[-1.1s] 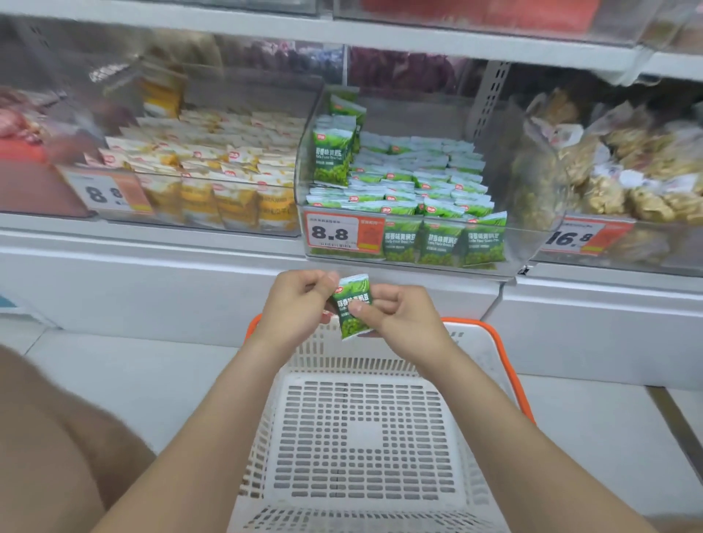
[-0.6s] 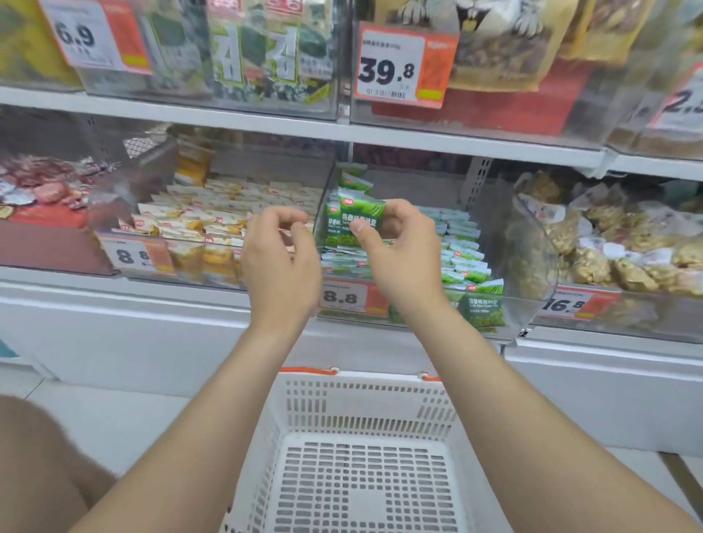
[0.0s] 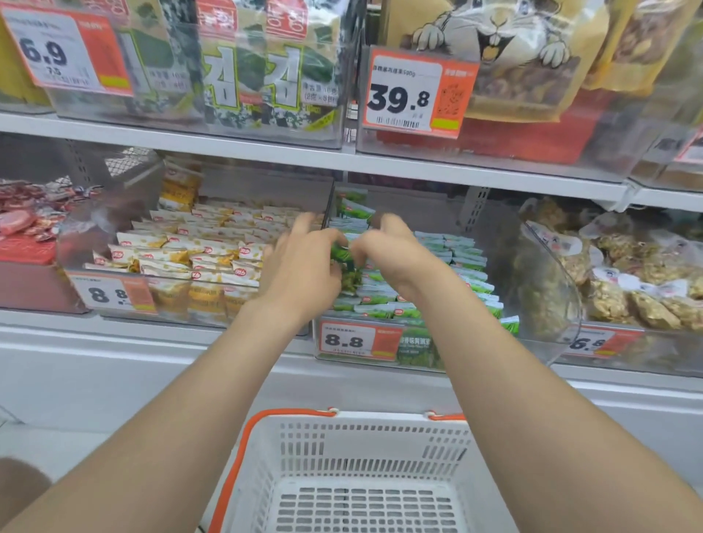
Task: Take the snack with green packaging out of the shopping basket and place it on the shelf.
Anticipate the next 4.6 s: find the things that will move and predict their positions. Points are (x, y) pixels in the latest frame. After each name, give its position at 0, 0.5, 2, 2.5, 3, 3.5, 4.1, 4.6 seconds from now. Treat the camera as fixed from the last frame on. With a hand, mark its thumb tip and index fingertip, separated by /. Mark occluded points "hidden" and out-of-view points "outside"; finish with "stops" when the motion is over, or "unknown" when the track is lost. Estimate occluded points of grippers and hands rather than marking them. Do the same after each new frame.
left hand: (334, 265)/(346, 240) (339, 267)/(338, 227) (444, 340)/(441, 340) (455, 353)/(457, 333) (388, 322)/(405, 317) (381, 316)/(403, 304) (237, 268)/(247, 272) (196, 257)/(198, 229)
right hand: (352, 256)/(372, 227) (358, 185)/(362, 201) (505, 327)/(497, 298) (499, 304)/(490, 285) (477, 337)/(477, 328) (473, 326)/(467, 314) (299, 286)/(292, 273) (210, 251)/(230, 232)

